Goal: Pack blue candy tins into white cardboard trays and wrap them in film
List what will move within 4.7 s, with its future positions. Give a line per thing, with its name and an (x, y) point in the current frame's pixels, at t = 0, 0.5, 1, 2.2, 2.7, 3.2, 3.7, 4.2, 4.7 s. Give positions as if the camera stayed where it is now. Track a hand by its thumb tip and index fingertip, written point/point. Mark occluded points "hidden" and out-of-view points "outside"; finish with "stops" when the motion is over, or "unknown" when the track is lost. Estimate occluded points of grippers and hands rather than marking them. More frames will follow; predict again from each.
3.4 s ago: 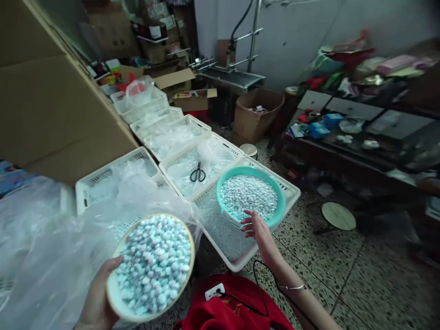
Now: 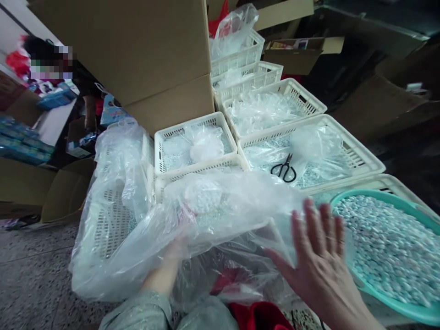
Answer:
yellow plastic bowl: hidden (203, 213) (232, 235) outside outside outside outside hidden hidden
large clear plastic bag of candies: (203, 220) (209, 204) outside stops
right hand: (271, 243)/(294, 210) (222, 128)/(216, 122) (390, 174)/(400, 143) outside outside outside outside outside outside

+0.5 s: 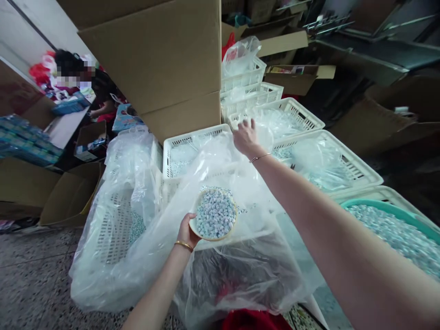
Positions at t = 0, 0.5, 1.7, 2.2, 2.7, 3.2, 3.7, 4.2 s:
yellow plastic bowl: (214, 214) (252, 226) outside outside outside outside outside hidden
large clear plastic bag of candies: (220, 206) outside stops
left hand: (197, 213)/(205, 209) (227, 204)/(225, 185) outside outside outside outside outside outside
right hand: (233, 136)/(227, 131) (389, 178)/(395, 152) outside outside outside outside outside outside

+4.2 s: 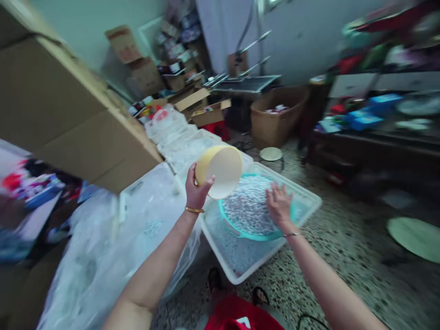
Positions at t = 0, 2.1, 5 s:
yellow plastic bowl: (219, 171) (143, 208) (143, 208)
clear plastic bag of blue candies: (79, 270) outside hidden
left hand: (208, 178)/(198, 162) outside unknown
right hand: (267, 191)/(267, 184) (87, 275)/(96, 277) unknown

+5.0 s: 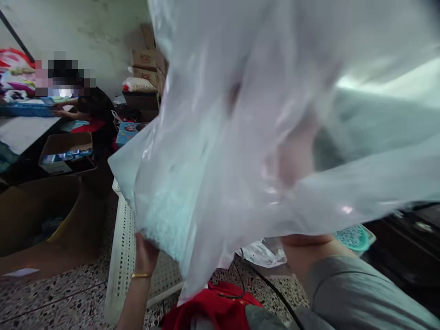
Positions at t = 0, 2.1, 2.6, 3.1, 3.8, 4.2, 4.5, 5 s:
clear plastic bag of blue candies: hidden hidden hidden (239, 200) (251, 204) (254, 203) (271, 187) (285, 162)

